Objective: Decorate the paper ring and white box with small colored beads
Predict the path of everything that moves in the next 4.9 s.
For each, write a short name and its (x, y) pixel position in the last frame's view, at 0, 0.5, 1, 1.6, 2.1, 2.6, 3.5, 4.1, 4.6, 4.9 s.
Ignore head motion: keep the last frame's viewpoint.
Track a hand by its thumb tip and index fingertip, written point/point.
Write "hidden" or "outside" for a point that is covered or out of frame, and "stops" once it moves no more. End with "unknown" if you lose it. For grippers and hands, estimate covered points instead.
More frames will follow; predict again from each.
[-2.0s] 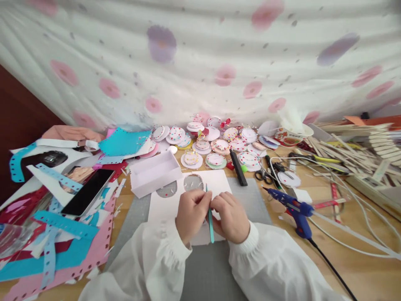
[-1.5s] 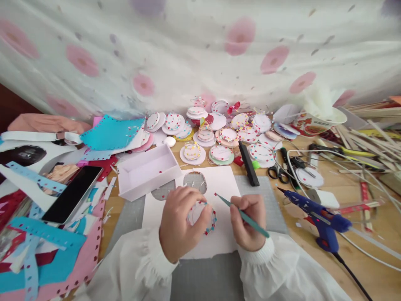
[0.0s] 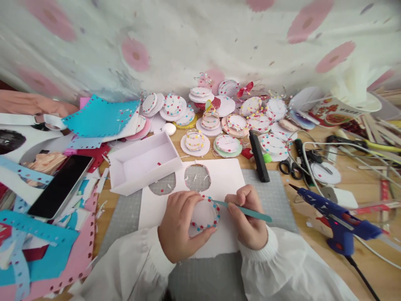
teal tweezers: (242, 210) (241, 212) (242, 209) (243, 209) (241, 212) (242, 210) (240, 208) (238, 215) stops
right hand: (233, 201)/(241, 207) (232, 203)/(239, 209) (233, 202)/(241, 207) (233, 201)/(241, 206) (232, 205)/(240, 211) (233, 203)/(241, 207) (232, 201)/(240, 202) (226, 209)/(236, 211) (229, 212)/(237, 214) (226, 213)/(236, 213)

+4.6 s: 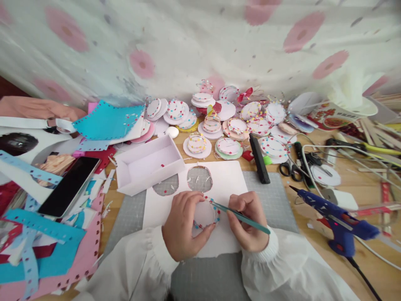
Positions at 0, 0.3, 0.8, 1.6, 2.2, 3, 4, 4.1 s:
teal tweezers: (240, 217) (240, 215) (238, 221) (241, 208) (241, 208) (239, 195) (252, 199) (247, 203)
beaded paper ring: (205, 214) (205, 214) (204, 214) (205, 214) (205, 214) (208, 215) (215, 201) (215, 201)
left hand: (211, 223)/(208, 202) (210, 223)/(208, 202) (211, 223)/(208, 202) (211, 223)/(208, 202) (209, 223)/(208, 201) (212, 226)/(210, 203) (191, 217)/(190, 212) (188, 213)/(186, 213)
right hand: (230, 211)/(238, 213) (228, 212)/(238, 212) (225, 218)/(235, 217) (233, 202)/(240, 204) (233, 201)/(240, 204) (234, 190)/(243, 193) (246, 196)/(236, 189) (241, 202)/(230, 194)

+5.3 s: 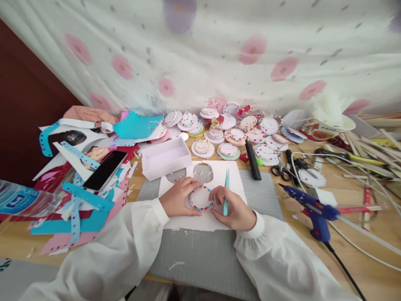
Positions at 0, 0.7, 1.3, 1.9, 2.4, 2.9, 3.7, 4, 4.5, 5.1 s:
teal tweezers: (226, 193) (226, 195) (226, 195) (224, 194) (221, 185) (216, 185) (224, 184) (228, 187) (231, 186) (223, 188)
beaded paper ring: (201, 197) (200, 196) (200, 197) (201, 196) (200, 194) (199, 196) (201, 196) (206, 193) (210, 194) (196, 197)
left hand: (202, 218)/(205, 186) (204, 213)/(204, 188) (208, 212)/(203, 189) (206, 206)/(204, 186) (207, 205)/(205, 185) (206, 205)/(205, 188) (206, 204)/(204, 185) (200, 196)/(199, 182) (192, 189)/(191, 179) (198, 207)/(204, 185)
right hand: (213, 210)/(223, 206) (209, 207)/(221, 208) (210, 206)/(221, 208) (210, 205)/(219, 206) (209, 194)/(209, 189) (210, 196)/(204, 192) (215, 195)/(209, 189) (208, 213)/(219, 187) (206, 210)/(222, 190) (209, 203)/(214, 192)

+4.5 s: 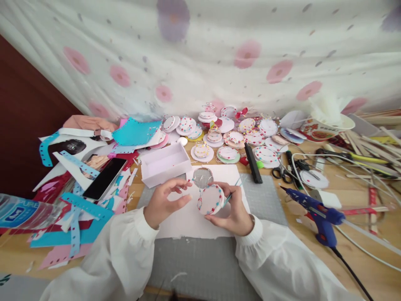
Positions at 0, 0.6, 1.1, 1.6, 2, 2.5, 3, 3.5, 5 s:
teal tweezers: (232, 191) (223, 193) (237, 192) (206, 164) (181, 174) (178, 175) (228, 174) (233, 188) (224, 190)
beaded paper ring: (211, 200) (197, 202) (200, 207) stops
left hand: (191, 196)/(191, 185) (199, 214)/(204, 191) (166, 177)/(168, 170) (166, 185)/(173, 182) (166, 188)/(173, 184) (166, 187)/(174, 183) (163, 178)/(170, 170) (203, 191)/(208, 190) (200, 192)/(202, 195)
right hand: (207, 218)/(222, 197) (210, 210)/(215, 198) (234, 189)/(225, 191) (197, 164)/(196, 161) (175, 175)/(175, 176) (172, 176)/(172, 177) (218, 173)/(219, 173) (226, 188)/(226, 187) (219, 189)/(219, 190)

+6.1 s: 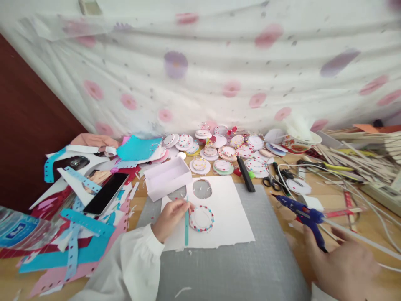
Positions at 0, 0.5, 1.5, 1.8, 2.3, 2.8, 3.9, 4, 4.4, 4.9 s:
teal tweezers: (187, 222) (192, 210) (190, 212) (190, 212) (190, 213) (190, 212) (188, 222) (188, 224) (216, 231) (236, 202)
blue hot glue gun: (305, 217) (322, 205) (237, 195) (237, 195) (236, 196) (236, 196) (297, 218) (305, 221) stops
left hand: (191, 203)/(192, 215) (200, 190)/(198, 203) (202, 197)/(198, 208) (203, 197)/(198, 208) (203, 197)/(198, 208) (203, 197)/(198, 208) (195, 198)/(194, 212) (193, 200)/(192, 215) (214, 203)/(218, 217) (203, 191)/(208, 203)
right hand: (306, 226)/(320, 227) (293, 200)/(309, 206) (232, 199)/(237, 193) stops

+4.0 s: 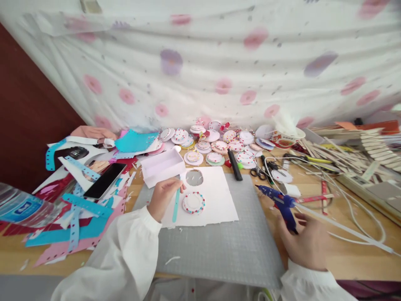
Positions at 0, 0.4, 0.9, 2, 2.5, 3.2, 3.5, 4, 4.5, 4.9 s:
teal tweezers: (177, 201) (200, 206) (220, 184) (210, 182) (210, 183) (209, 182) (208, 183) (215, 179) (226, 173) (225, 173)
left hand: (182, 182)/(181, 194) (200, 183)/(203, 195) (191, 175)/(196, 186) (188, 192)/(187, 197) (189, 192)/(188, 197) (188, 192)/(188, 197) (188, 193)/(189, 198) (189, 193)/(189, 198) (190, 193)/(189, 200) (179, 180)/(181, 174)
right hand: (284, 219)/(298, 225) (215, 213)/(212, 208) (216, 185)/(218, 183) (208, 183)/(209, 183) (208, 185)/(209, 184) (208, 183)/(210, 183) (207, 182)/(209, 183) (213, 178)/(216, 180) (224, 173)/(226, 176) (223, 173)/(229, 174)

